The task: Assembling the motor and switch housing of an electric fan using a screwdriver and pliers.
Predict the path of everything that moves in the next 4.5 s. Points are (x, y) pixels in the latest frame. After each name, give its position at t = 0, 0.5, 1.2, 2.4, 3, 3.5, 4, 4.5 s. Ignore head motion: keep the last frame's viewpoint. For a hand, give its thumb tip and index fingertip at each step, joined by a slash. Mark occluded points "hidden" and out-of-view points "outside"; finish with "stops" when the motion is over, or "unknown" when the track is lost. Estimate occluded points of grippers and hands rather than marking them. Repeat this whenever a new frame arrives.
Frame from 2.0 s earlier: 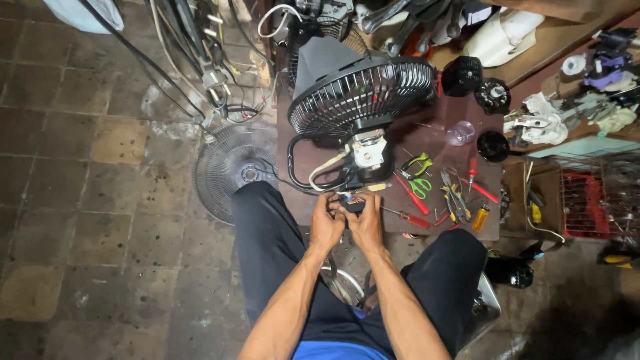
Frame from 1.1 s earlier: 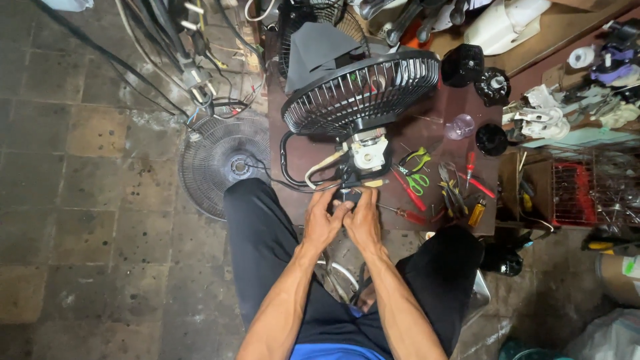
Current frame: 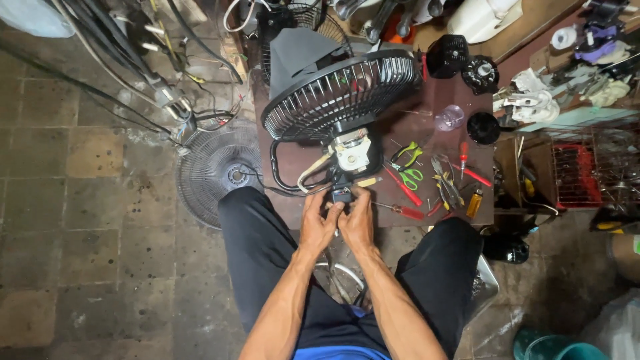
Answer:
black electric fan with switch housing: (346, 126) (343, 127) (342, 126) (340, 128) (337, 126) (337, 123) (332, 124) (323, 98)
left hand: (342, 206)/(331, 187) (342, 203)/(330, 184) (345, 204)/(330, 185) (340, 202)/(329, 185) (340, 201)/(327, 182) (339, 200)/(328, 181) (337, 198)/(329, 181) (330, 187)/(322, 174)
right hand: (339, 207)/(353, 190) (339, 205)/(354, 186) (340, 204)/(345, 188) (341, 203)/(348, 184) (345, 203)/(346, 184) (344, 200)/(348, 183) (340, 200)/(343, 178) (329, 192)/(336, 176)

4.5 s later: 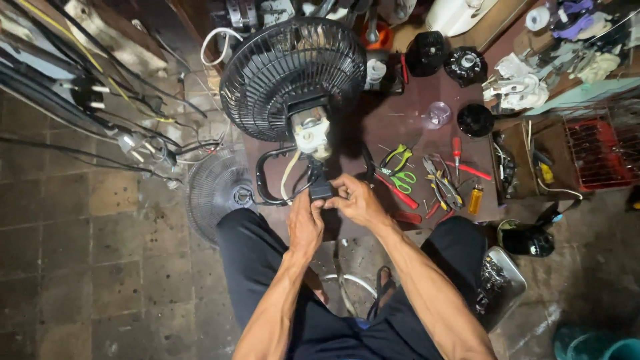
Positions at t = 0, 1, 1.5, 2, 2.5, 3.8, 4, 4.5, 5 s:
black electric fan with switch housing: (305, 112) (300, 91) (297, 87) (292, 89) (291, 89) (289, 88) (287, 88) (298, 87) (306, 97)
long red screwdriver: (394, 189) (394, 189) (394, 189) (378, 177) (356, 189) (340, 187) (343, 186) (333, 180) (334, 180)
left hand: (320, 200)/(314, 187) (292, 178)/(298, 166) (287, 181)/(293, 167) (283, 179)/(289, 166) (279, 179)/(286, 165) (281, 182)/(287, 168) (282, 181)/(288, 168) (286, 180)/(293, 171) (293, 188)/(299, 171)
right hand: (324, 203)/(329, 187) (311, 181)/(310, 168) (310, 187)/(311, 174) (381, 191)/(382, 184) (358, 198)/(346, 184) (335, 190)/(321, 180) (342, 191)/(328, 181) (302, 191)/(311, 160) (301, 196)/(309, 172)

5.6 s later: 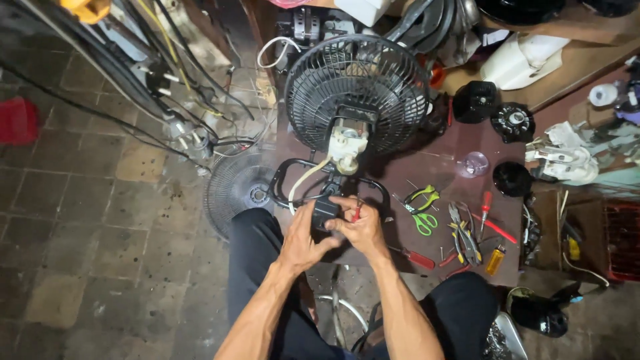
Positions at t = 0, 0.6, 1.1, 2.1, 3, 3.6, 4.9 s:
black electric fan with switch housing: (349, 130) (348, 134) (354, 125) (353, 130) (352, 130) (354, 126) (356, 225)
long red screwdriver: (356, 214) (353, 218) (362, 204) (360, 211) (371, 211) (375, 211) (411, 254)
left hand: (333, 241)/(323, 200) (337, 221)/(321, 202) (331, 228)/(328, 198) (329, 229)/(326, 205) (267, 206)/(270, 195) (285, 181)/(290, 199) (293, 275)/(293, 282)
right hand: (325, 225)/(332, 203) (324, 223)/(331, 202) (328, 209)/(335, 192) (332, 216)/(339, 199) (343, 219)/(347, 201) (346, 220)/(348, 201) (372, 236)/(373, 228)

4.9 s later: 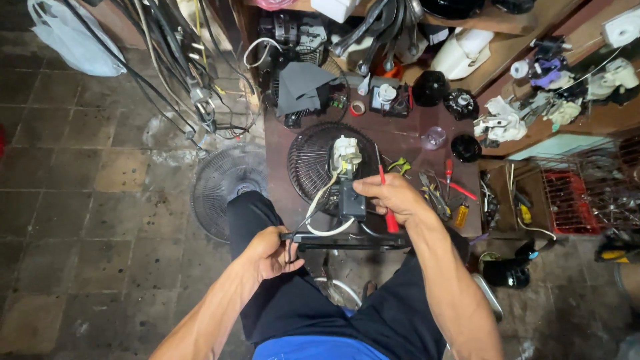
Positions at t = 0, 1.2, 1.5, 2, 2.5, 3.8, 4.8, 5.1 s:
black electric fan with switch housing: (340, 182) (338, 183) (336, 189) (334, 197) (334, 196) (339, 183) (346, 180) (345, 183)
long red screwdriver: (386, 198) (376, 177) (377, 188) (385, 218) (381, 216) (380, 211) (374, 211) (382, 214)
left hand: (288, 233)/(290, 237) (333, 194)/(325, 180) (333, 207)/(323, 185) (341, 247)/(326, 224) (300, 224)/(292, 228) (345, 214)/(338, 222) (345, 218)/(336, 210) (344, 221)/(338, 202)
right hand: (354, 186)/(354, 183) (341, 151)/(354, 162) (345, 167)/(358, 175) (362, 205)/(361, 205) (360, 208)/(355, 204) (353, 204)/(351, 201) (346, 203)/(347, 200) (356, 209)/(353, 201)

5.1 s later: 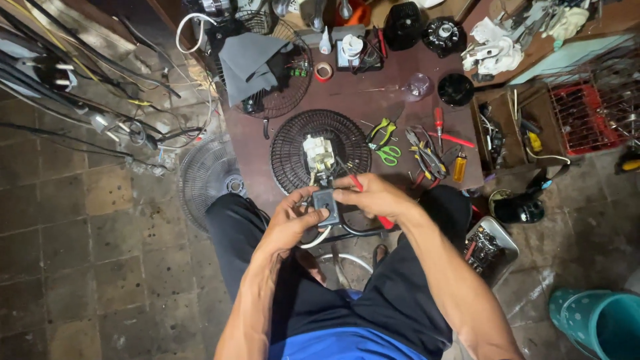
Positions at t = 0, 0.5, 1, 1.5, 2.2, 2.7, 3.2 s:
black electric fan with switch housing: (321, 170) (323, 172) (323, 172) (319, 176) (313, 175) (305, 175) (312, 171)
long red screwdriver: (368, 198) (370, 211) (351, 213) (351, 184) (340, 161) (325, 148) (362, 144)
left hand: (326, 215)/(318, 192) (328, 218)/(322, 193) (325, 210)/(323, 187) (319, 173)/(322, 159) (296, 142)/(302, 139) (280, 140)/(285, 138) (306, 181)/(312, 167)
right hand: (337, 199)/(335, 187) (338, 220)/(342, 207) (330, 231)/(340, 230) (342, 200)/(325, 168) (317, 167)/(317, 154) (301, 165)/(295, 147) (354, 155)/(361, 154)

